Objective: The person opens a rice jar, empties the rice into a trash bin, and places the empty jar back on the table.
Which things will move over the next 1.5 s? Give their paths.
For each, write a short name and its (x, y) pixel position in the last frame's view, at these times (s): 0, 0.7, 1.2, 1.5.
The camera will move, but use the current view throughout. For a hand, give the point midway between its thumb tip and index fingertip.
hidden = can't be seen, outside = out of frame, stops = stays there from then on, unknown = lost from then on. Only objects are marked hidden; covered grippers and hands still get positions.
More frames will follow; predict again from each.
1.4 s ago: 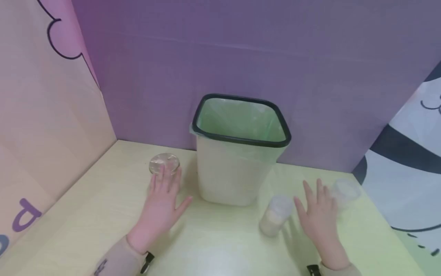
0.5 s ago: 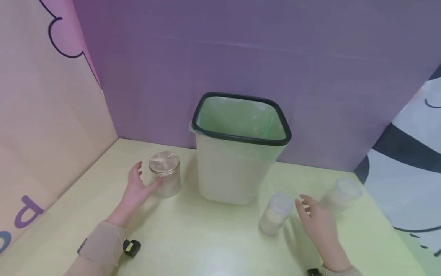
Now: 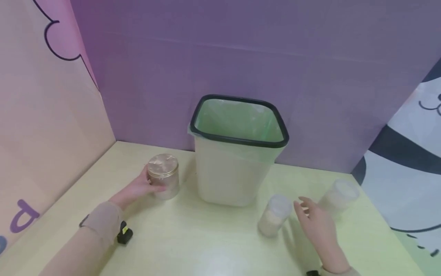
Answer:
clear plastic rice jar: (165, 180) (166, 180) (166, 179) (163, 171)
gold metal jar lid: (163, 165) (163, 165) (165, 164) (163, 152)
left hand: (161, 173) (167, 177) (168, 180) (164, 173)

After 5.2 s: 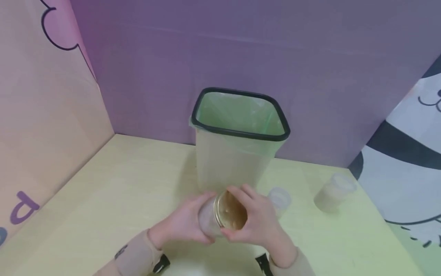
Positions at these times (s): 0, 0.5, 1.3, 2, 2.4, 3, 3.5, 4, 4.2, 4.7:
clear plastic rice jar: (217, 214) (219, 212) (212, 232) (215, 223) stops
gold metal jar lid: (231, 211) (233, 205) (226, 226) (231, 220) (234, 215) (235, 219) stops
left hand: (220, 219) (221, 216) (217, 234) (217, 224) stops
right hand: (224, 208) (225, 198) (214, 226) (222, 220) (229, 212) (232, 218) (238, 207) (233, 217) (233, 221) (229, 212)

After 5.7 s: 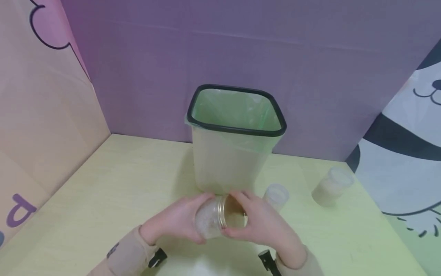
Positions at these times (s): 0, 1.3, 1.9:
clear plastic rice jar: (214, 217) (194, 187) (153, 159)
gold metal jar lid: (233, 214) (237, 195) (207, 221)
left hand: (213, 220) (194, 192) (156, 164)
right hand: (224, 212) (237, 195) (215, 236)

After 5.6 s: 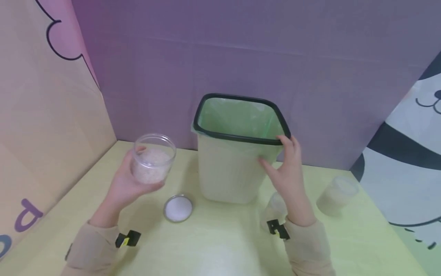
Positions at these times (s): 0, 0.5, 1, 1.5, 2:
clear plastic rice jar: (153, 159) (159, 156) (171, 120) (181, 105) (185, 101)
left hand: (156, 165) (161, 161) (168, 127) (177, 110) (179, 103)

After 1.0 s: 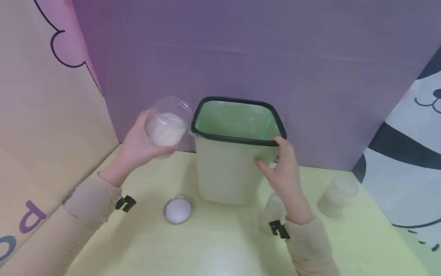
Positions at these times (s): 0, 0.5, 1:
clear plastic rice jar: (169, 123) (178, 108) (183, 104)
left hand: (166, 130) (175, 113) (177, 107)

